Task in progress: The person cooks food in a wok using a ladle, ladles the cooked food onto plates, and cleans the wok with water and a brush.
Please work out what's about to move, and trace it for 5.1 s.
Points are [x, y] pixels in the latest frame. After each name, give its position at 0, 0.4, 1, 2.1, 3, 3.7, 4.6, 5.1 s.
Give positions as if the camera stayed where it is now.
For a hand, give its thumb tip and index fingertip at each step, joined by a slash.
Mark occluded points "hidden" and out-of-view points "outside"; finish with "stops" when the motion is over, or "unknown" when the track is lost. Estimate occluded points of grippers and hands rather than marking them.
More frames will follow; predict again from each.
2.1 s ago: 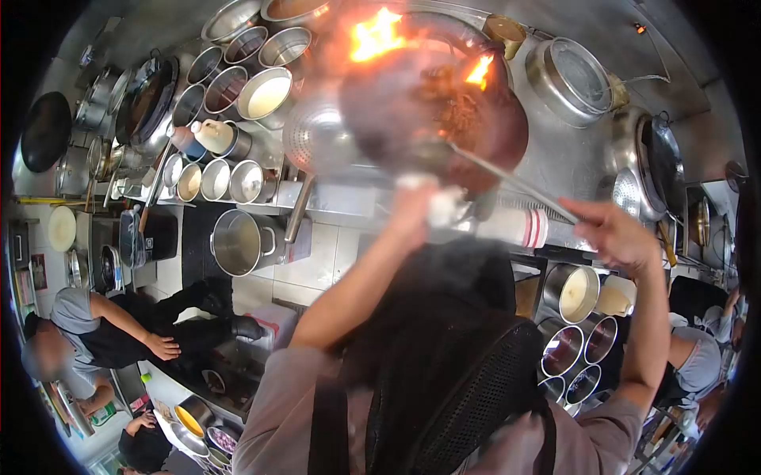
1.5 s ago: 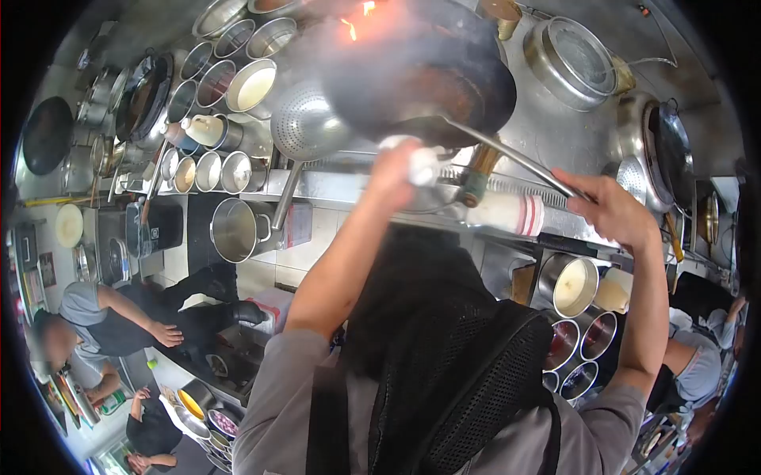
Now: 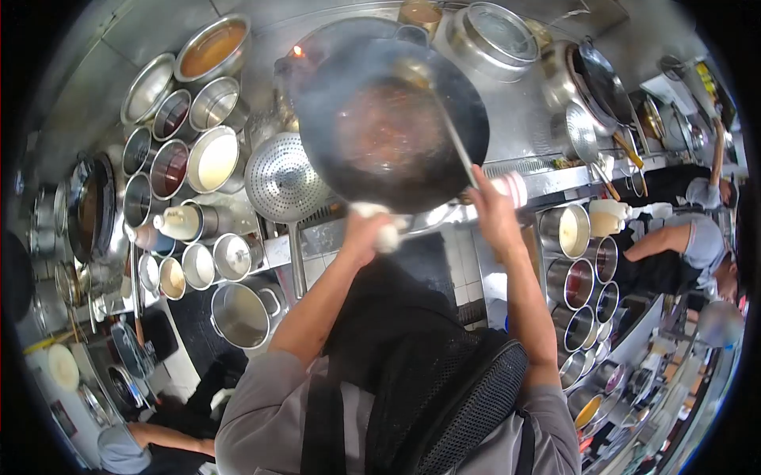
black wok: [394, 121] [407, 156] [513, 288] [505, 399] [497, 423] [499, 419] [502, 435] [496, 455]
long-handled metal ladle: [449, 127] [461, 223] [522, 355] [451, 422] [440, 444] [442, 440] outside outside
white folded cloth: [380, 228] [377, 256] [430, 351] [439, 384] [445, 406] [449, 405] [459, 412] [464, 432]
left hand: [390, 218]/[388, 210] [385, 245]/[385, 237] [435, 343]/[440, 338] [447, 387]/[456, 382] [451, 409]/[457, 405] [456, 407]/[461, 404] [466, 414]/[472, 411] [473, 433]/[473, 433]
right hand: [473, 192]/[477, 168] [481, 316]/[488, 290] [486, 413]/[505, 394] [399, 453]/[412, 445] outside/[402, 470] outside/[404, 466] outside outside

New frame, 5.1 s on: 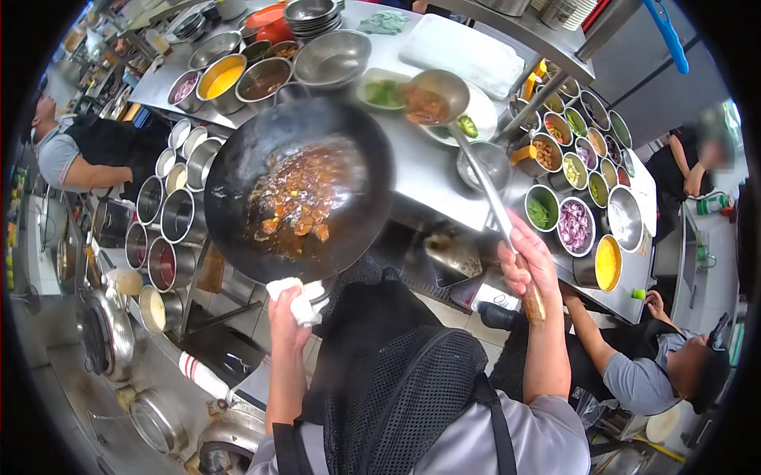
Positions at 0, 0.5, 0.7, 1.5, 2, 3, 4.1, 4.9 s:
black wok: [300, 191] [306, 184] [308, 185] [306, 192] [309, 196] [310, 200] [311, 196] [321, 183]
long-handled metal ladle: [473, 159] [497, 150] [493, 147] [496, 153] [513, 151] [400, 171] [392, 188] [498, 153]
white folded cloth: [301, 300] [301, 297] [302, 297] [310, 304] [307, 308] [321, 307] [311, 307] [312, 298]
left hand: [293, 288]/[296, 281] [295, 285]/[300, 280] [297, 286]/[302, 281] [303, 294]/[303, 288] [303, 296]/[304, 291] [318, 296]/[314, 289] [307, 295]/[308, 290] [307, 286]/[311, 278]
right hand: [517, 231]/[503, 209] [518, 212]/[519, 194] [517, 215]/[517, 194] [522, 224]/[525, 198] [533, 222]/[536, 196] [455, 246]/[449, 215] [439, 238]/[427, 219] [514, 219]/[516, 198]

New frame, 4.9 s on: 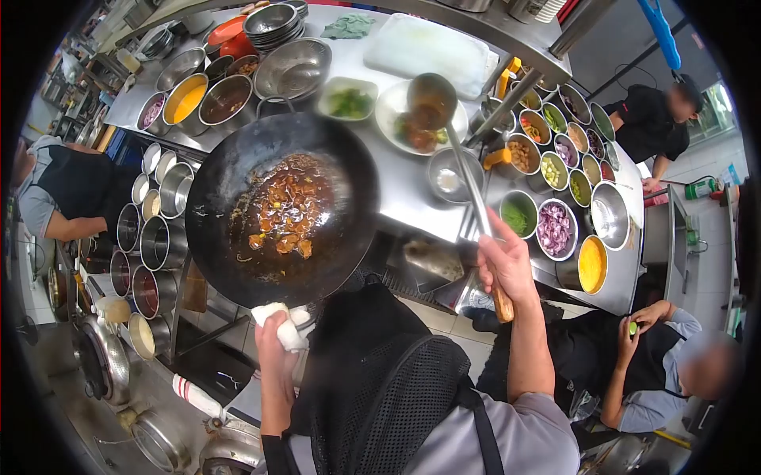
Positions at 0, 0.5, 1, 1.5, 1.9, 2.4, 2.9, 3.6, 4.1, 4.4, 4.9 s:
black wok: [283, 209] [281, 213] [278, 217] [270, 225] [262, 234] [267, 227] [279, 221] [288, 219] [288, 218] [273, 224] [218, 267]
long-handled metal ladle: [464, 166] [467, 165] [481, 166] [361, 191] [335, 229] [373, 207] [444, 170] [469, 175] [442, 175] [345, 200] [292, 216]
white folded cloth: [283, 325] [284, 327] [284, 329] [287, 335] [284, 340] [286, 333] [289, 329] [294, 331] [296, 330] [294, 336] [272, 358]
left hand: [277, 314]/[281, 306] [277, 315]/[281, 308] [280, 317]/[282, 310] [283, 325]/[276, 315] [280, 331]/[273, 321] [280, 325]/[275, 316] [283, 320]/[281, 312] [288, 319]/[285, 310] [292, 319]/[290, 309] [288, 328]/[282, 317] [264, 352]/[251, 341]
right hand: [482, 238]/[486, 212] [482, 244]/[487, 218] [489, 243]/[497, 217] [413, 269]/[409, 235] [392, 292]/[386, 262] [431, 280]/[423, 250] [467, 253]/[471, 224] [476, 248]/[483, 221] [466, 276]/[469, 242] [396, 275]/[393, 242] [366, 286]/[357, 250]

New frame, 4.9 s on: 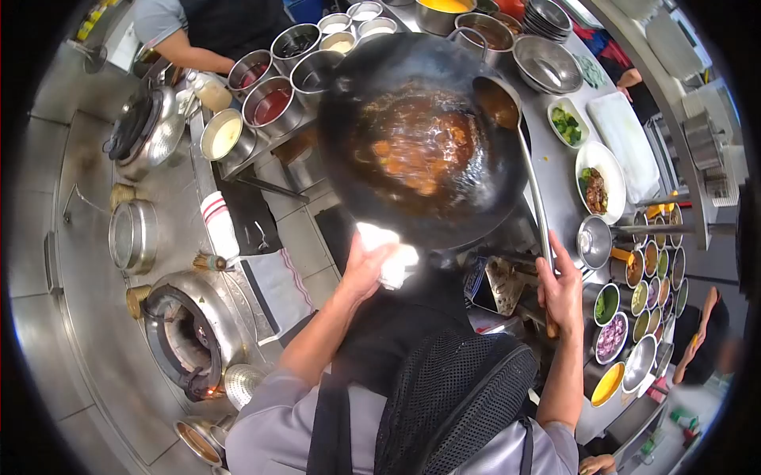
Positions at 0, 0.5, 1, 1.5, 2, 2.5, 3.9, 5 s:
black wok: [422, 141] [385, 143] [336, 152] [342, 188] [353, 178] [437, 113] [482, 82] [411, 97]
long-handled metal ladle: [529, 169] [415, 164] [456, 167] [399, 251] [371, 237] [569, 175] [620, 157] [485, 170]
white folded cloth: [390, 255] [365, 258] [345, 264] [346, 280] [341, 279] [388, 220] [435, 175] [365, 199]
left hand: [390, 244]/[382, 225] [364, 247]/[356, 231] [343, 255]/[328, 239] [343, 273]/[328, 257] [341, 270]/[327, 257] [387, 207]/[385, 194] [437, 161]/[436, 152] [366, 188]/[360, 169]
right hand: [540, 265]/[549, 234] [481, 265]/[471, 231] [494, 265]/[499, 229] [462, 296]/[454, 278] [441, 291]/[423, 270] [581, 261]/[576, 224] [610, 209]/[616, 197] [542, 275]/[542, 236]

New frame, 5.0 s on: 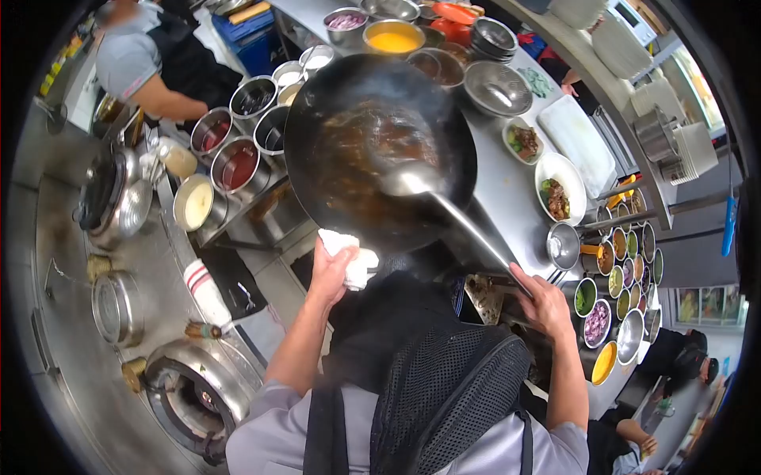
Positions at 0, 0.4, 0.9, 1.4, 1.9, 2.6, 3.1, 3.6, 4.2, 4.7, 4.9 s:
black wok: [380, 157] [333, 174] [311, 205] [339, 206] [424, 169] [430, 163] [441, 161] [440, 153] [397, 150] [387, 144] [382, 140]
long-handled metal ladle: [457, 215] [424, 172] [400, 237] [372, 274] [563, 190] [563, 174] [563, 177] [543, 180] [464, 164] [462, 132] [467, 141]
white folded cloth: [353, 260] [315, 287] [318, 305] [332, 304] [384, 267] [395, 262] [402, 255] [403, 244] [366, 256] [361, 258] [358, 257]
left hand: [352, 250]/[343, 233] [312, 277]/[299, 256] [316, 295]/[299, 282] [331, 296]/[317, 283] [382, 255]/[379, 244] [395, 249]/[392, 241] [400, 241]/[398, 233] [405, 232]/[397, 219] [366, 244]/[355, 226] [359, 246]/[348, 228] [356, 249]/[344, 226]
right hand: [521, 296]/[516, 264] [474, 258]/[473, 225] [445, 299]/[446, 272] [454, 322]/[436, 305] [561, 254]/[564, 233] [557, 222]/[565, 208] [556, 224]/[565, 210] [539, 255]/[545, 235] [540, 249]/[526, 216] [542, 222]/[529, 187] [546, 227]/[531, 189]

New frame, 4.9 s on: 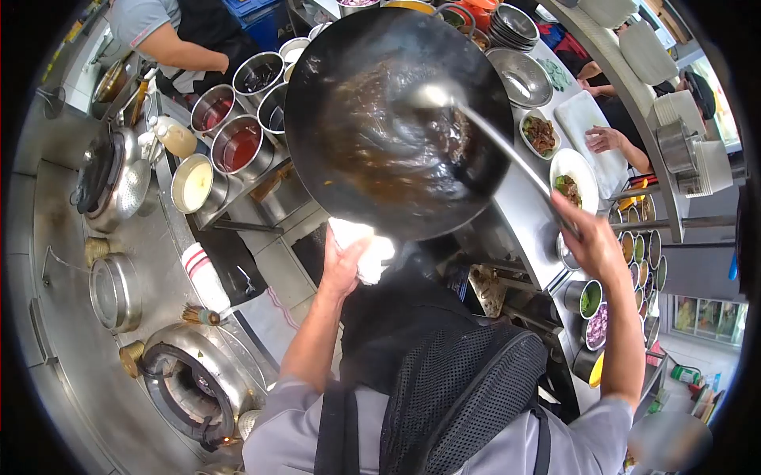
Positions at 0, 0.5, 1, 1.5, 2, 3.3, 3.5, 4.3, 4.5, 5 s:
black wok: [398, 125] [373, 129] [342, 135] [327, 135] [308, 198] [325, 202] [341, 212] [443, 171] [449, 165] [473, 159]
long-handled metal ladle: [491, 133] [423, 141] [416, 193] [402, 145] [417, 173] [409, 261] [395, 278] [580, 179] [582, 174] [579, 172]
white folded cloth: [366, 249] [351, 255] [328, 260] [327, 263] [319, 308] [340, 306] [343, 306] [393, 274] [399, 264] [418, 246]
left hand: [365, 241]/[353, 215] [350, 248]/[337, 222] [325, 251]/[312, 231] [322, 254]/[305, 233] [315, 299]/[295, 282] [338, 298]/[313, 287] [340, 298]/[322, 290] [395, 258]/[388, 244] [401, 250]/[393, 236] [421, 234]/[417, 216]
right hand: [567, 232]/[556, 192] [537, 228]/[505, 196] [534, 252]/[498, 234] [517, 223]/[482, 195] [486, 243]/[477, 207] [479, 316]/[468, 289] [485, 316]/[461, 300] [571, 228]/[580, 213] stops

